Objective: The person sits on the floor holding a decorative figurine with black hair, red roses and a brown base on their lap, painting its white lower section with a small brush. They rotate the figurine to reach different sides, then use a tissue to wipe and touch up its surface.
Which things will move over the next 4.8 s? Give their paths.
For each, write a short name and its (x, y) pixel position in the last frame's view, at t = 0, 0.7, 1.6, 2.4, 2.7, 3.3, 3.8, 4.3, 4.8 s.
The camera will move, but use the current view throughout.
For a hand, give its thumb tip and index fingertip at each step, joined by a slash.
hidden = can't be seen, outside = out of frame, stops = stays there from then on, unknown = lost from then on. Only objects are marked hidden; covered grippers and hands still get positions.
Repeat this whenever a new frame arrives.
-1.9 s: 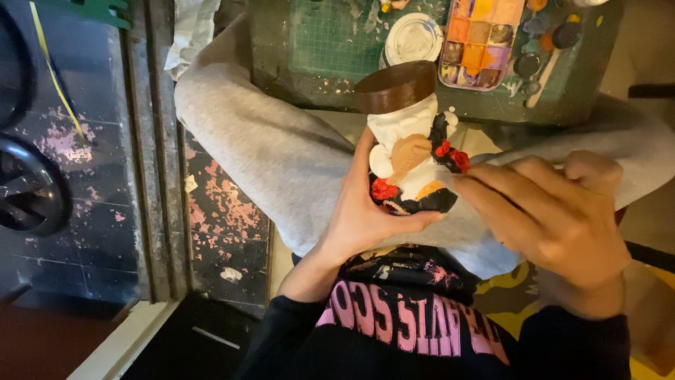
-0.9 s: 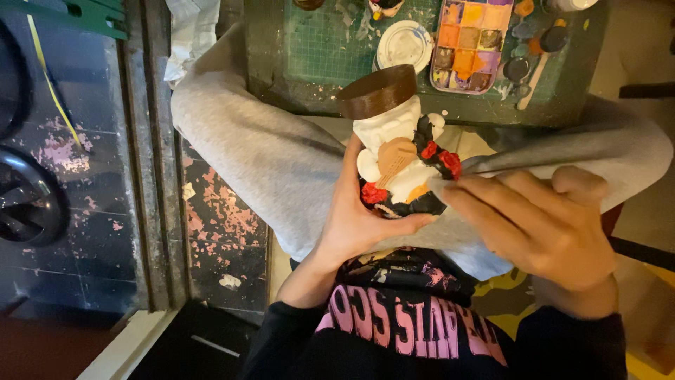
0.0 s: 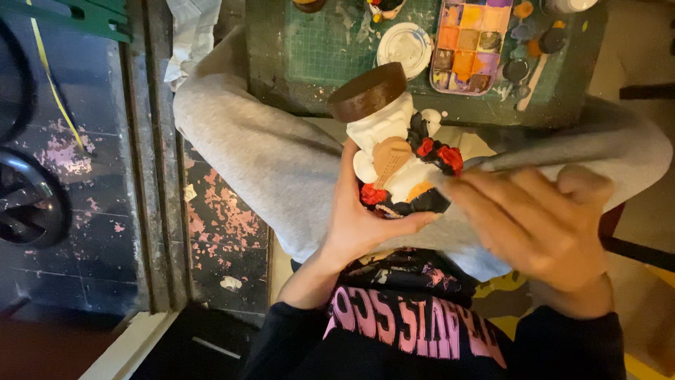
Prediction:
folded white paint-stained tissue: (443, 182) (440, 184) (434, 189) (430, 197) (434, 192) (432, 179) (432, 181) (444, 174) (441, 182)
left hand: (431, 221)/(376, 123) (429, 220)/(373, 123) (430, 221)/(374, 122) (430, 223)/(373, 121) (431, 221)/(372, 121) (432, 198)/(364, 125) (430, 196)/(362, 129) (433, 204)/(369, 120) (433, 214)/(372, 119)
right hand: (472, 200)/(449, 175) (471, 200)/(449, 178) (473, 209)/(443, 178) (476, 213)/(442, 188) (475, 212)/(445, 185) (456, 187)/(446, 174) (454, 181)/(445, 173) (469, 177)/(457, 170) (477, 196)/(453, 178)

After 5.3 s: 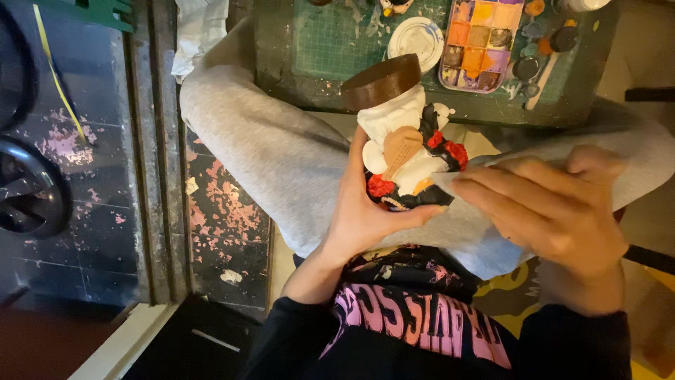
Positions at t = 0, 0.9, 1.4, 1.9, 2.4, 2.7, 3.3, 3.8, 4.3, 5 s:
figurine with black hair, red roses and brown base: (403, 138) (417, 130) (416, 128) (412, 122) (412, 121) (410, 121) (407, 120) (406, 123) (405, 123) (399, 138)
folded white paint-stained tissue: (447, 180) (433, 184) (435, 176) (433, 174) (430, 173) (434, 173) (435, 172) (442, 167) (441, 171) (560, 129)
left hand: (435, 213)/(377, 114) (433, 208)/(390, 97) (434, 204)/(391, 95) (430, 198)/(382, 93) (435, 199)/(388, 92) (433, 199)/(384, 90) (432, 199)/(382, 90) (428, 207)/(393, 96) (426, 207)/(391, 97) (419, 205)/(399, 129)
right hand: (484, 193)/(459, 172) (479, 205)/(443, 181) (478, 191)/(445, 171) (473, 185)/(442, 171) (481, 189)/(443, 168) (480, 187)/(445, 170) (483, 182)/(447, 167) (486, 184)/(453, 166) (486, 180)/(452, 167) (607, 94)/(570, 92)

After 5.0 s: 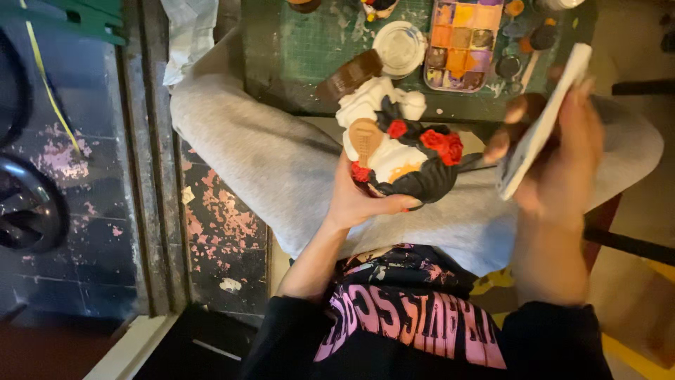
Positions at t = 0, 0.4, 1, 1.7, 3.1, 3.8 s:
figurine with black hair, red roses and brown base: (388, 139) (379, 138) (378, 147) (409, 141) (444, 142) (424, 97)
folded white paint-stained tissue: (542, 123) (520, 161) (535, 181) (484, 185) (611, 82) (494, 162)
left hand: (411, 204)/(387, 130) (404, 203)/(380, 134) (384, 219)/(369, 137) (395, 250)/(394, 135) (440, 129)/(445, 71) (422, 105)/(377, 49)
right hand: (584, 88)/(550, 88) (560, 117)/(510, 111) (557, 193)/(525, 128) (487, 188)/(492, 151) (525, 123)/(572, 66) (467, 141)/(490, 132)

